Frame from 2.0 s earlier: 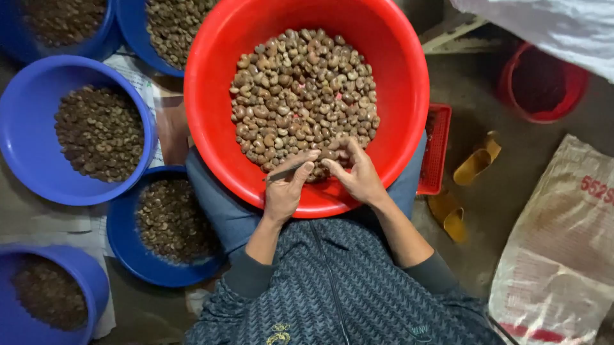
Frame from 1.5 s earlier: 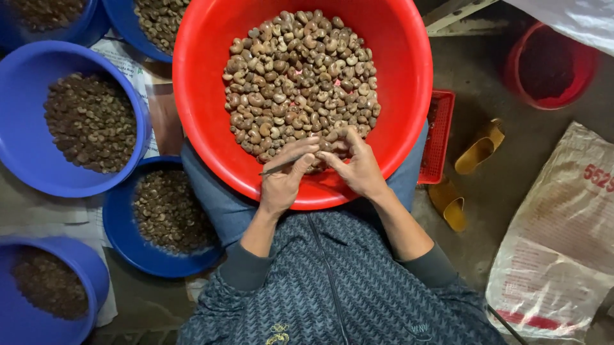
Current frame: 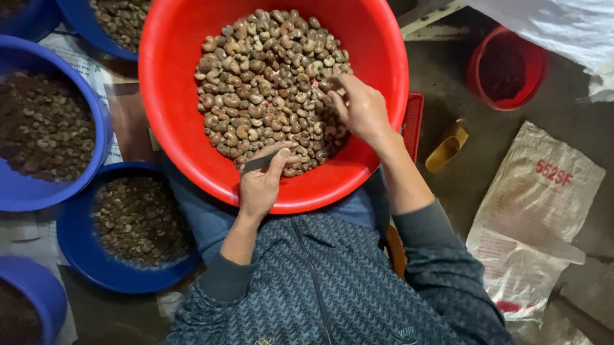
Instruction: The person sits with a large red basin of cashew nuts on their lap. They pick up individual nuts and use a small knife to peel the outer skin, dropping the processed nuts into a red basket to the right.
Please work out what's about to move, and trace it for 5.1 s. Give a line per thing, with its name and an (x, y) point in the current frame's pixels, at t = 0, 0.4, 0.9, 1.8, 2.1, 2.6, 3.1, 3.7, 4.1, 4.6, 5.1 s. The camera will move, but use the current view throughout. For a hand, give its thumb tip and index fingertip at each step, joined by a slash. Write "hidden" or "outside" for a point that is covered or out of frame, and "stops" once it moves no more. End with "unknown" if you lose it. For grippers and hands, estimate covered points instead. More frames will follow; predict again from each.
small dark peeling knife: (260, 163) (260, 162) (257, 163) (260, 172) (262, 173) (263, 175) (260, 175) (259, 176) (259, 175) (257, 178) (254, 176)
cashew nut: hidden hidden (317, 98) (304, 154) stops
left hand: (287, 151)/(293, 146) (285, 154)/(290, 150) (280, 152)/(287, 144) (291, 156)/(298, 148) (293, 158)/(299, 151) (295, 160)/(301, 151) (294, 162)/(300, 153) (292, 160)/(297, 151) (292, 162)/(298, 153) (291, 163)/(296, 154) (286, 161)/(291, 152)
right hand: (328, 93)/(333, 80) (324, 87)/(324, 70) (319, 111)/(320, 98) (302, 162)/(306, 148) stops

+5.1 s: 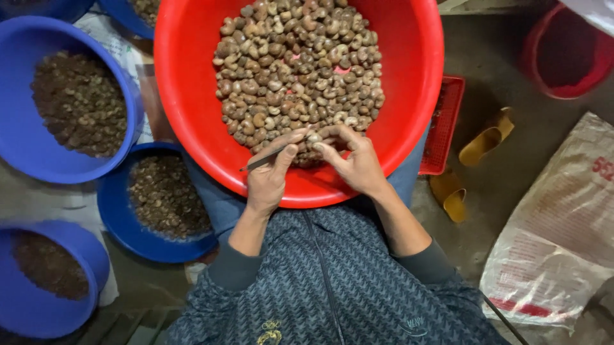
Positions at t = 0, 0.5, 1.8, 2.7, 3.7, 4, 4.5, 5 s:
small dark peeling knife: (264, 161) (262, 159) (269, 161) (263, 158) (270, 153) (272, 152) (273, 152) (273, 158)
cashew nut: (314, 140) (313, 136) (313, 140) (353, 135) hidden hidden hidden hidden
cashew nut: hidden hidden hidden hidden hidden hidden (338, 112) (322, 136)
right hand: (318, 147)/(319, 137) (316, 146)/(317, 127) (318, 148)/(315, 142) (363, 127)/(359, 118) (372, 94)/(374, 77) (370, 94)/(372, 83) (336, 119)/(343, 106) (324, 143)/(325, 121)

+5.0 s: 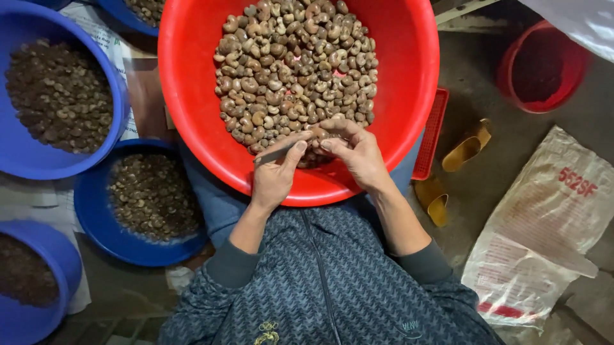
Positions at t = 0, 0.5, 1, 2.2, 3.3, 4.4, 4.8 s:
cashew nut: (320, 137) (318, 140) (318, 143) (314, 141) (311, 140) stops
right hand: (322, 144)/(324, 122) (319, 150)/(322, 128) (316, 151)/(321, 127) (312, 150)/(316, 126) (309, 154)/(313, 130) (309, 151)/(310, 130) (315, 146)/(305, 128)

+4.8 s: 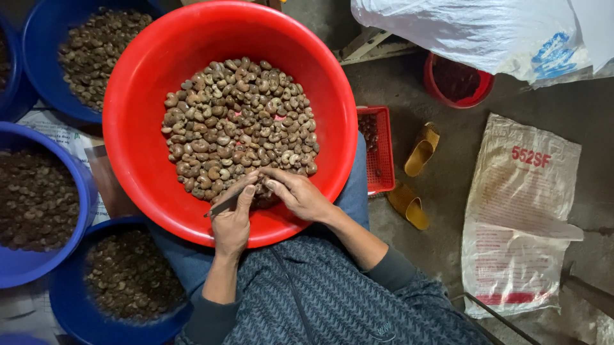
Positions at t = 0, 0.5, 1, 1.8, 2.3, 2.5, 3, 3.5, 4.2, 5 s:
cashew nut: (263, 181) (267, 176) (267, 179) (266, 179) (266, 180) (265, 180) (266, 184) (266, 178) (266, 181) (375, 133)
right hand: (269, 184)/(258, 170) (276, 176)/(262, 166) (269, 187)/(260, 166) (272, 185)/(263, 168) (268, 189)/(262, 171) (266, 189)/(260, 170) (267, 189)/(261, 171) (270, 185)/(263, 171) (269, 187)/(262, 171) (382, 139)/(392, 129)

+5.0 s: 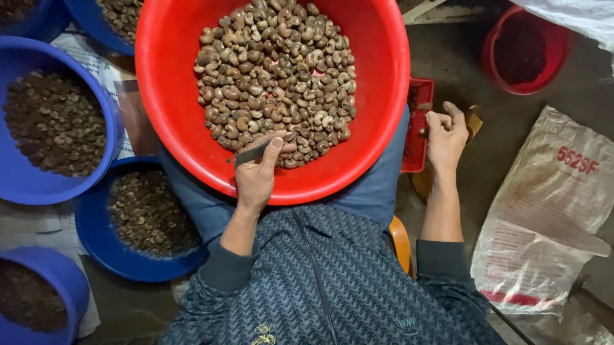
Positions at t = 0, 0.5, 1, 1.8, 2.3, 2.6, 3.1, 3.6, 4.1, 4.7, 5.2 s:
left hand: (279, 141)/(285, 133) (286, 145)/(288, 133) (283, 144)/(287, 133) (291, 147)/(295, 138) (290, 149)/(294, 141) (291, 149)/(295, 141) (286, 148)/(290, 139) (286, 148)/(290, 138) (291, 149)/(295, 141) stops
right hand: (432, 114)/(445, 105) (326, 128)/(330, 119) (319, 131)/(322, 122) (296, 147)/(298, 121) (295, 150)/(294, 124) stops

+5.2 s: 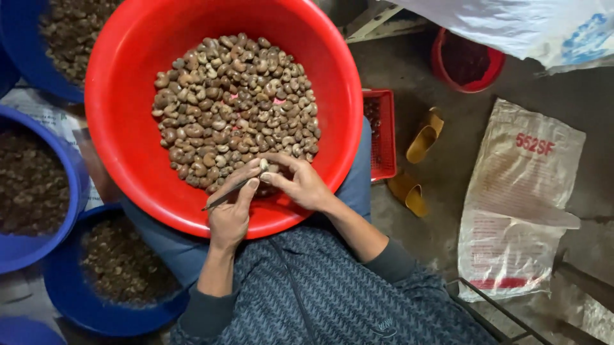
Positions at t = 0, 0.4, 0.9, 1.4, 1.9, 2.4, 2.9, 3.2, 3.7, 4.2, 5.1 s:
cashew nut: (264, 167) (267, 169) (266, 171) (399, 111) hidden hidden hidden hidden hidden hidden hidden
left hand: (259, 179)/(261, 171) (258, 181)/(259, 172) (257, 179)/(258, 170) (245, 174)/(248, 166) (247, 173)/(251, 166) (246, 174)/(250, 165) (248, 174)/(253, 165) (253, 175)/(256, 165) (260, 180)/(263, 171) stops
right hand: (265, 180)/(260, 158) (269, 180)/(262, 160) (267, 181)/(260, 161) (395, 113)/(398, 101) (389, 117)/(398, 99) (291, 147)/(290, 139) (286, 150)/(287, 140) (269, 169)/(268, 160) (268, 181)/(261, 156) (271, 175)/(265, 152) (266, 183)/(263, 159)

